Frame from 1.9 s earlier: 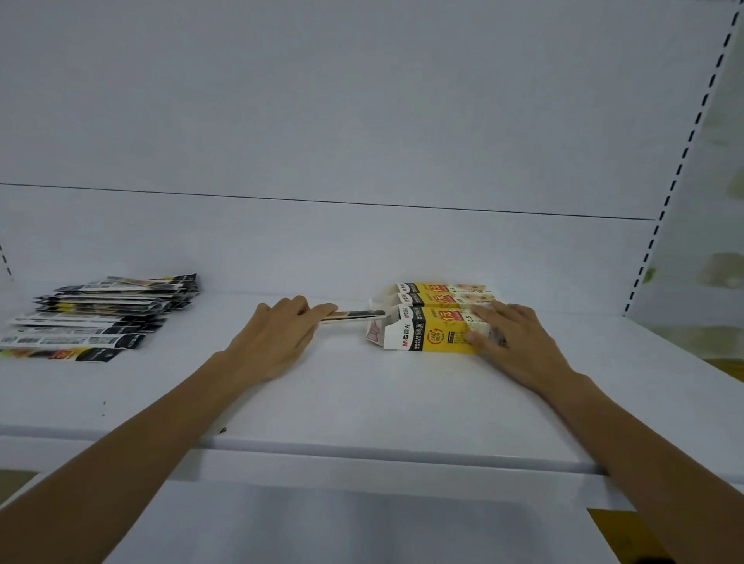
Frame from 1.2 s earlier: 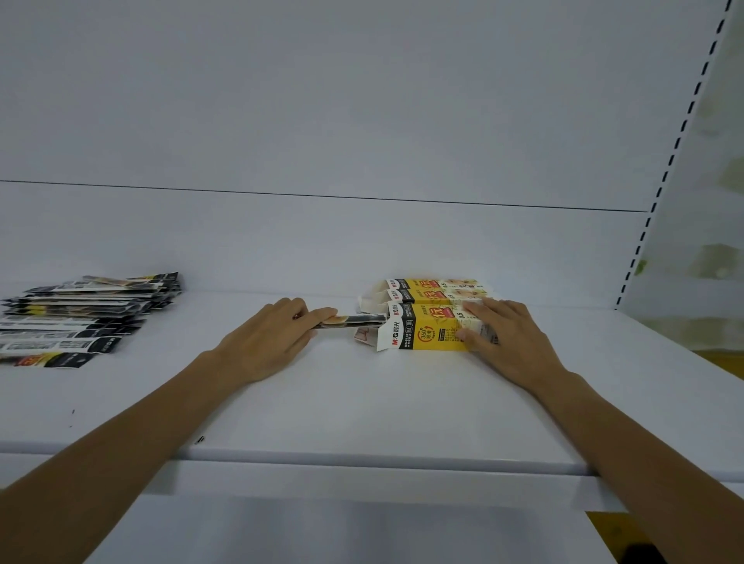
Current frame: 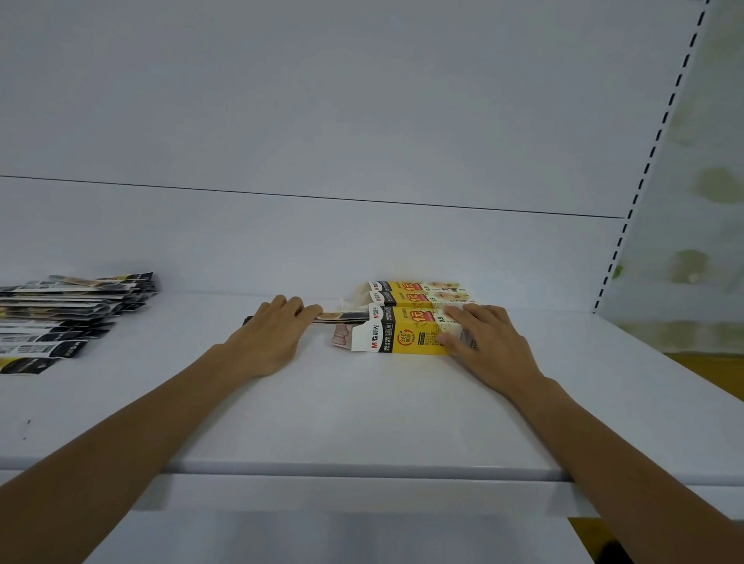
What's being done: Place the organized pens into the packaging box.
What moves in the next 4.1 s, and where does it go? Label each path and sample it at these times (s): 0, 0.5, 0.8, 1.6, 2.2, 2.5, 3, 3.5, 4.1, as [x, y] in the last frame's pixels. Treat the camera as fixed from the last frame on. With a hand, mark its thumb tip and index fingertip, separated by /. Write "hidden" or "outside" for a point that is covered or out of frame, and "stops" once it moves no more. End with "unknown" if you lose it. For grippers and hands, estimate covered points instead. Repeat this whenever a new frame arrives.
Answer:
bunch of packaged pen refills: [314, 317] [308, 319] [332, 316] [321, 316] [293, 331] [290, 316] [299, 327] [305, 320] [353, 321]
left hand: [289, 319]/[324, 296] [269, 327]/[311, 303] [298, 320]/[340, 291] [287, 320]/[322, 301] [283, 326]/[305, 318] [266, 322]/[285, 323] [298, 331]/[301, 324] [308, 319]/[305, 314] [352, 332]/[352, 324]

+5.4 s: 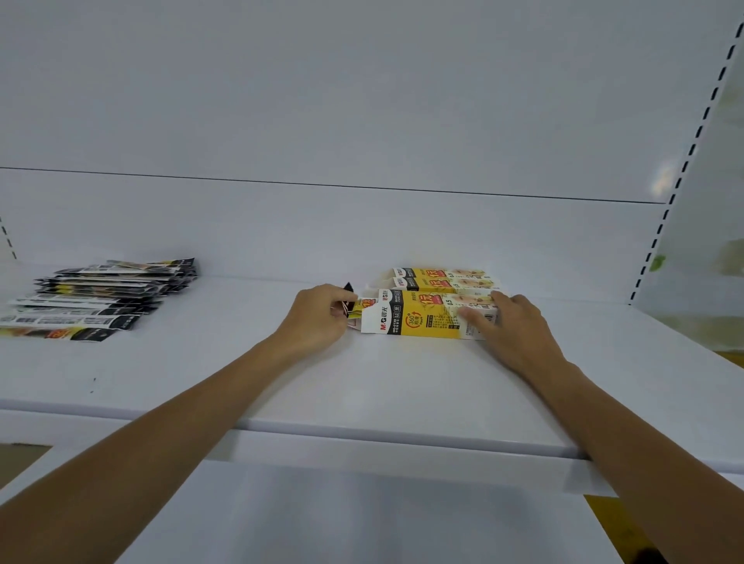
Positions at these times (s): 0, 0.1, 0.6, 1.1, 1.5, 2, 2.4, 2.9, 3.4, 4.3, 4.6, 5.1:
left hand: [334, 312]/[353, 294] [333, 310]/[349, 293] [386, 309]/[390, 296] [376, 301]/[374, 285] [364, 296]/[365, 292] [368, 315]/[383, 303] [387, 323]/[400, 306] [376, 315]/[385, 293] [382, 321]/[386, 290] [399, 318]/[365, 266] [379, 305]/[364, 267] [374, 304]/[379, 291]
right hand: [462, 307]/[486, 305] [463, 307]/[487, 304] [465, 308]/[487, 305] [459, 307]/[479, 297] [461, 306]/[480, 294] [465, 307]/[483, 299] [472, 301]/[489, 290] stops

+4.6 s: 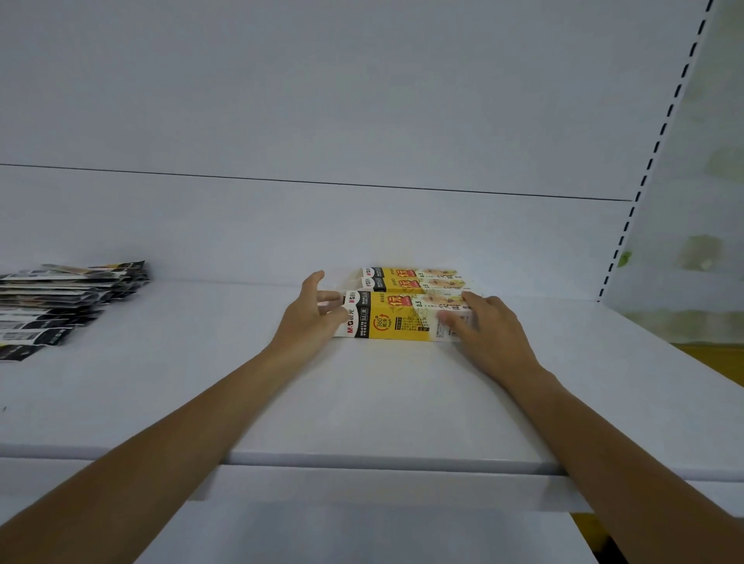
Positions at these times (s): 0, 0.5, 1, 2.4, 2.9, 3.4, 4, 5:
left hand: [344, 310]/[329, 269] [338, 309]/[344, 295] [345, 317]/[348, 296] [332, 310]/[333, 285] [342, 321]/[342, 298] [74, 314]/[96, 301] outside outside
right hand: [442, 308]/[459, 294] [442, 303]/[461, 294] [446, 304]/[459, 296] [441, 307]/[454, 296] [450, 311]/[458, 288] [211, 243]/[223, 197] [95, 267]/[109, 239] outside

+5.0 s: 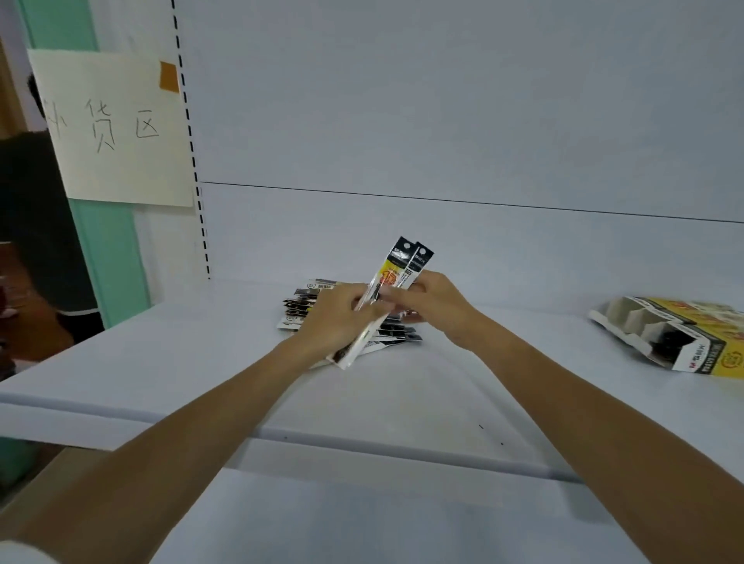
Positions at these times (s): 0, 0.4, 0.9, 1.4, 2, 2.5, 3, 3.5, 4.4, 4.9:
yellow and white pen box: [711, 352] [711, 352] [711, 352] [711, 352] [711, 352] [711, 352] [704, 349] [681, 348] stops
bunch of packaged pen refills: [380, 300] [415, 296] [386, 299] [408, 298] [521, 292] [669, 332] [668, 332] [649, 347] [658, 343] [645, 337]
left hand: [394, 297]/[384, 314] [358, 345]/[355, 336] [378, 280]/[385, 286] [414, 286]/[417, 304] [521, 300]/[506, 298] [629, 322]/[609, 321] [625, 334]/[600, 331] [614, 351]/[578, 343] [609, 335]/[593, 346] [591, 325]/[584, 345]
right hand: [380, 287]/[381, 291] [416, 284]/[413, 282] [390, 284]/[384, 277] [409, 272]/[398, 289] [530, 317]/[552, 327] [661, 333]/[656, 326] outside outside outside outside

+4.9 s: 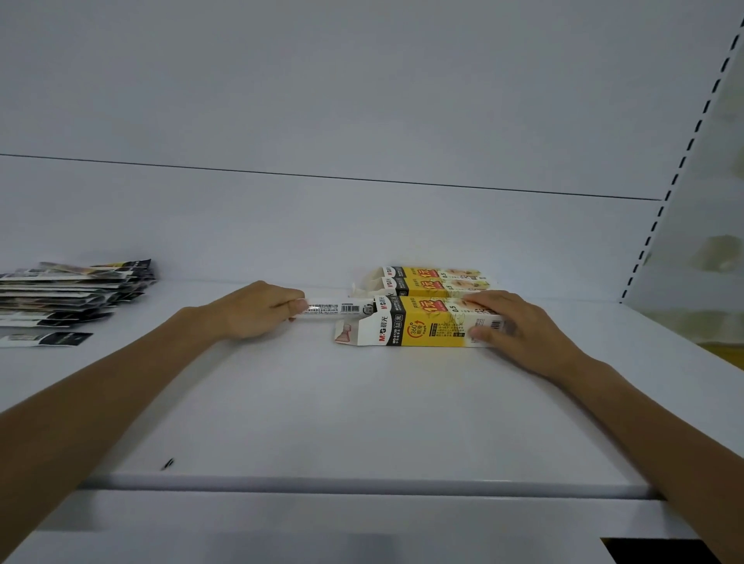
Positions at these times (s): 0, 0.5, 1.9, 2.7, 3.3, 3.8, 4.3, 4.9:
bunch of packaged pen refills: [312, 309] [305, 316] [342, 311] [355, 299] hidden hidden hidden hidden
left hand: [303, 300]/[287, 321] [301, 306]/[280, 330] [332, 306]/[316, 318] [330, 305]/[327, 282] [361, 302]/[363, 305] [365, 310]/[367, 312] [373, 310]/[386, 315] [398, 319]/[410, 315]

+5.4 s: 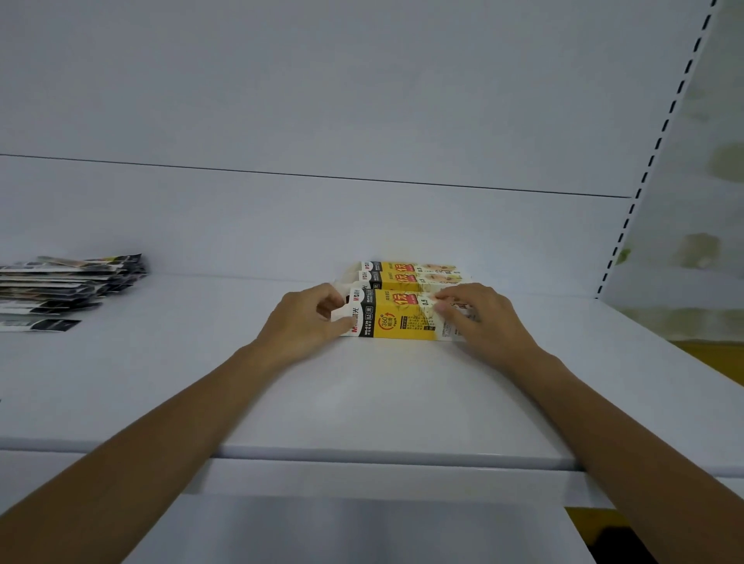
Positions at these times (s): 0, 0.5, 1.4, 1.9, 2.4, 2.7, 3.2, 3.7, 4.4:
bunch of packaged pen refills: hidden hidden hidden [30, 311] [30, 311] [31, 306] [28, 309] [29, 311] [21, 220]
left hand: [352, 318]/[346, 309] [346, 316]/[352, 308] [231, 296]/[234, 296] outside outside outside outside outside [1, 228]/[4, 227]
right hand: [437, 302]/[432, 296] [433, 300]/[434, 307] [318, 253]/[322, 215] [122, 240]/[129, 199] [56, 299]/[66, 274] [65, 290]/[76, 292] [37, 319]/[63, 301] [63, 305]/[62, 305] [5, 261]/[24, 273]

